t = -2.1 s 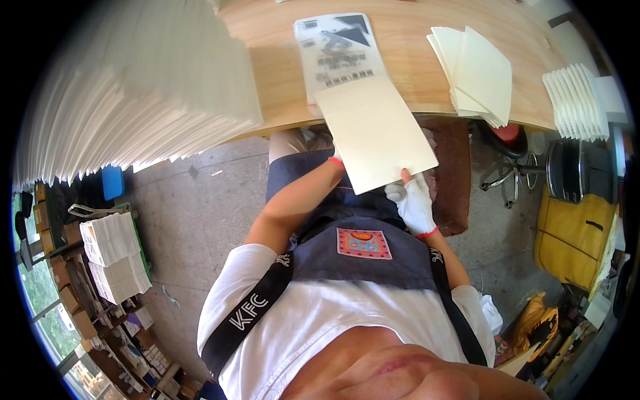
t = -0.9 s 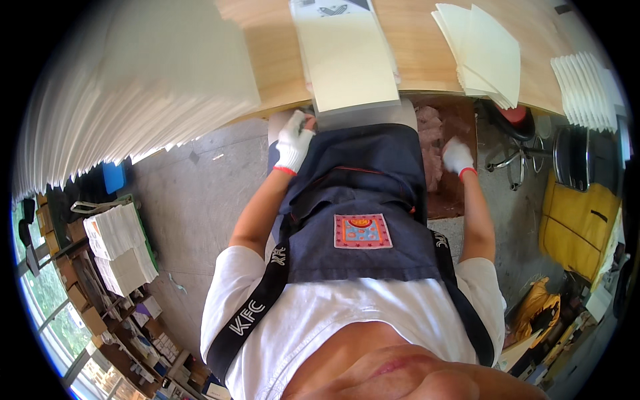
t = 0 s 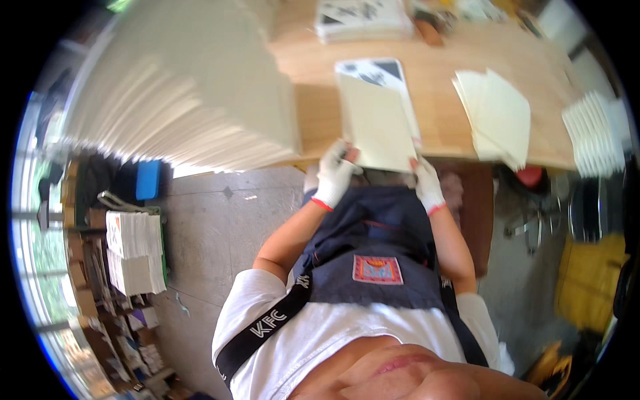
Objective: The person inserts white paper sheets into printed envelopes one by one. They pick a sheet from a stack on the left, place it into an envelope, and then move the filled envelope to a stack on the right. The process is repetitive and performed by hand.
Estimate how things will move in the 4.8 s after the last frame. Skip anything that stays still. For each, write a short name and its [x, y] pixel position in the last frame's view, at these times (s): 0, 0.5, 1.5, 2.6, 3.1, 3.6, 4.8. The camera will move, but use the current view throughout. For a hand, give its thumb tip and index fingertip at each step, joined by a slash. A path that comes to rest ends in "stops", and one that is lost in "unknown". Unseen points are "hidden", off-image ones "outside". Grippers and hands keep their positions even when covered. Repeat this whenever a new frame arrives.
cream paper sheets: [378, 124] [133, 23] hidden hidden hidden hidden hidden
printed clear plastic envelope: [378, 124] [133, 23] hidden hidden hidden hidden hidden
cream paper sheets: [505, 116] [505, 116] [505, 116] [510, 131] [514, 128] [413, 172] [407, 163]
printed clear plastic envelope: [374, 74] [374, 74] [374, 74] [374, 74] [395, 107] [389, 103] [373, 108]
left hand: [353, 152]/[351, 155] [45, 121]/[51, 110] [299, 184]/[300, 182] [362, 132]/[367, 125] [350, 127]/[357, 123] [346, 129]/[352, 124] [398, 153]/[397, 145]
right hand: [414, 156]/[408, 156] outside [495, 147]/[487, 142] [504, 168]/[500, 164] [513, 168]/[516, 162] [445, 198]/[440, 189] [439, 207]/[435, 201]

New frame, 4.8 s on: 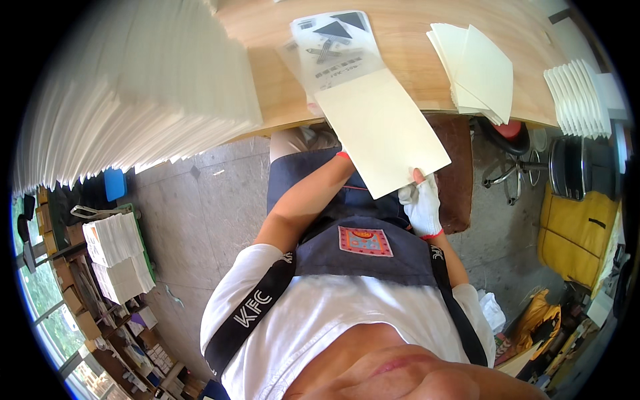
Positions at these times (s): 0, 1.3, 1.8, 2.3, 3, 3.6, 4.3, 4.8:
cream paper sheets: [381, 130] [349, 85] [344, 86] [336, 77] hidden hidden hidden hidden
printed clear plastic envelope: [335, 66] [350, 90] [344, 86] [336, 77] hidden hidden hidden hidden
cream paper sheets: [486, 72] [486, 72] [486, 72] [486, 72] [486, 72] [486, 72] [493, 66] [396, 133]
printed clear plastic envelope: hidden hidden [341, 28] [341, 28] [341, 28] [341, 28] [351, 58] [348, 57]
left hand: [367, 111]/[365, 102] [314, 145]/[315, 141] [316, 132]/[310, 137] [317, 108]/[310, 106] unknown
right hand: [418, 170]/[412, 163] [453, 156]/[452, 154] [385, 128]/[389, 124] [385, 109]/[382, 114] unknown

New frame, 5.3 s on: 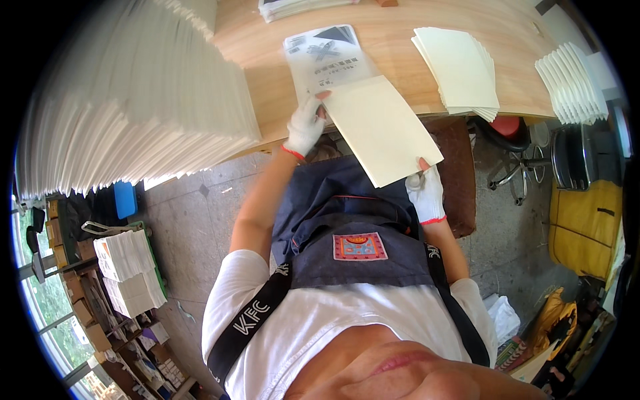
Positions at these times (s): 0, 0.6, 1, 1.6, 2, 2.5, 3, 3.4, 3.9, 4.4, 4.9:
cream paper sheets: [380, 128] [352, 103] [338, 90] [340, 97] [335, 99] [330, 96] [131, 3] [76, 58] hidden hidden hidden
printed clear plastic envelope: [332, 68] [348, 95] [338, 95] [339, 101] [334, 99] [328, 97] outside [75, 59] hidden hidden hidden
cream paper sheets: [461, 68] [461, 68] [461, 68] [461, 68] [461, 68] [461, 68] [461, 68] [461, 68] [461, 68] [477, 70] [447, 62]
printed clear plastic envelope: hidden [319, 44] [319, 44] [319, 44] [319, 44] [319, 44] [319, 44] [319, 44] [319, 44] [319, 44] [338, 72]
left hand: [318, 108]/[321, 95] [361, 147]/[364, 146] [320, 148]/[325, 147] [313, 159]/[311, 157] [318, 151]/[312, 153] [302, 122]/[302, 128] unknown
right hand: [422, 159]/[420, 149] [389, 143]/[384, 136] [352, 150]/[348, 147] [449, 164]/[452, 161] [379, 137]/[383, 130] [415, 142]/[424, 135] outside [92, 16]/[119, 23] [468, 113]/[460, 113] [476, 104]/[471, 100] [477, 107]/[474, 100]

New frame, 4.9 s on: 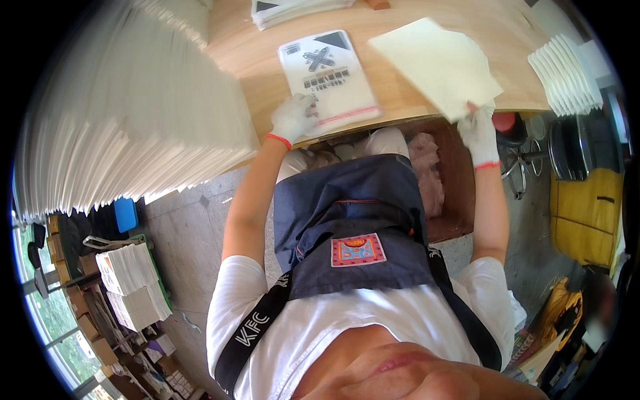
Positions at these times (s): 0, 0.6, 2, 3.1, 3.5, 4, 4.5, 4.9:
cream paper sheets: [436, 68] [378, 140] [327, 97] [325, 107] [320, 106] hidden hidden hidden
printed clear plastic envelope: [327, 82] [322, 76] [329, 102] [325, 107] [320, 106] hidden hidden hidden
left hand: [307, 114]/[312, 105] [305, 108]/[313, 99] [326, 155]/[329, 154] [308, 154]/[304, 159] [298, 136]/[298, 136] unknown
right hand: [470, 106]/[467, 99] [416, 174]/[413, 165] [351, 152]/[345, 147] [370, 135]/[376, 131] [375, 126]/[371, 133] outside [251, 2]/[247, 24] [457, 102]/[451, 104]

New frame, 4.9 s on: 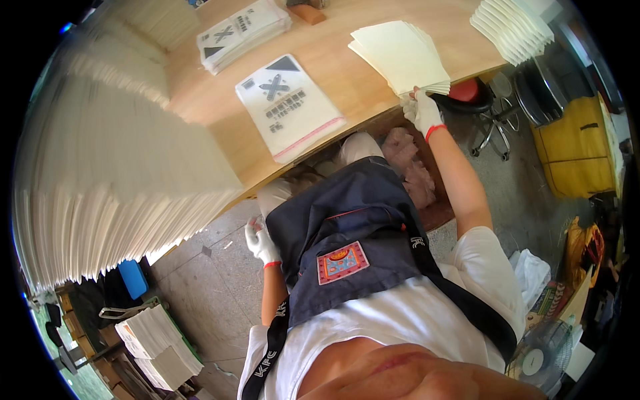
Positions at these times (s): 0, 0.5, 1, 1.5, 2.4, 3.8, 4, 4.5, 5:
cream paper sheets: [404, 57] [401, 55] [378, 78] [354, 157] [336, 156] [291, 127] [294, 126] [290, 133] [256, 101]
printed clear plastic envelope: [289, 107] [289, 107] [285, 107] [284, 104] [283, 110] [296, 132] [299, 131] [291, 132] [266, 94]
left hand: [256, 228]/[254, 220] [286, 149]/[287, 140] [276, 143]/[277, 133] [272, 140]/[275, 130] [321, 139]/[317, 132] [291, 189]/[294, 191] [290, 189]/[288, 185] [280, 176]/[279, 180] [242, 156]/[225, 159]
right hand: [413, 90]/[407, 94] [419, 77]/[413, 77] [422, 98]/[416, 87] [402, 167]/[390, 158] [371, 192]/[364, 184] [399, 128]/[396, 130] [422, 167]/[422, 163] [342, 139]/[348, 137] [327, 105]/[320, 110]

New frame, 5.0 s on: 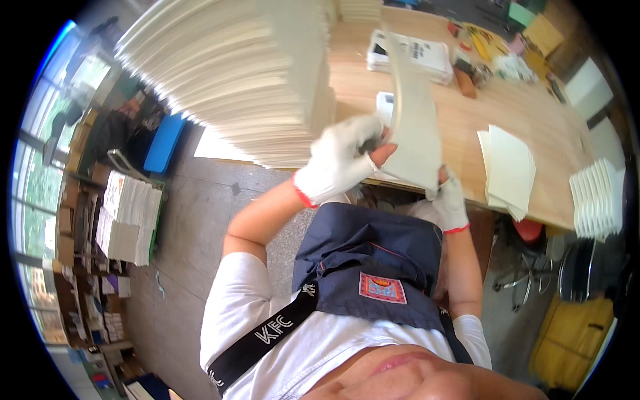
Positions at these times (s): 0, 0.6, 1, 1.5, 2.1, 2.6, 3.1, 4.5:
cream paper sheets: [511, 168] [511, 168] [511, 168] [510, 170] [459, 199] [430, 202] [426, 201] [409, 159]
printed clear plastic envelope: [385, 105] [385, 105] [385, 105] [385, 105] [423, 134] [430, 132] [421, 138] [416, 160]
left hand: [387, 147]/[373, 137] [134, 38]/[141, 25] [265, 185]/[266, 176] [392, 177]/[398, 171] [381, 155]/[390, 151] [384, 154]/[396, 151] [414, 186]/[411, 174] [363, 201]/[362, 199]
right hand: [443, 164]/[435, 164] outside [480, 182]/[476, 178] [498, 196]/[492, 196] [486, 232]/[483, 220] [443, 239]/[442, 234] [432, 245]/[426, 238] [473, 252]/[473, 249]

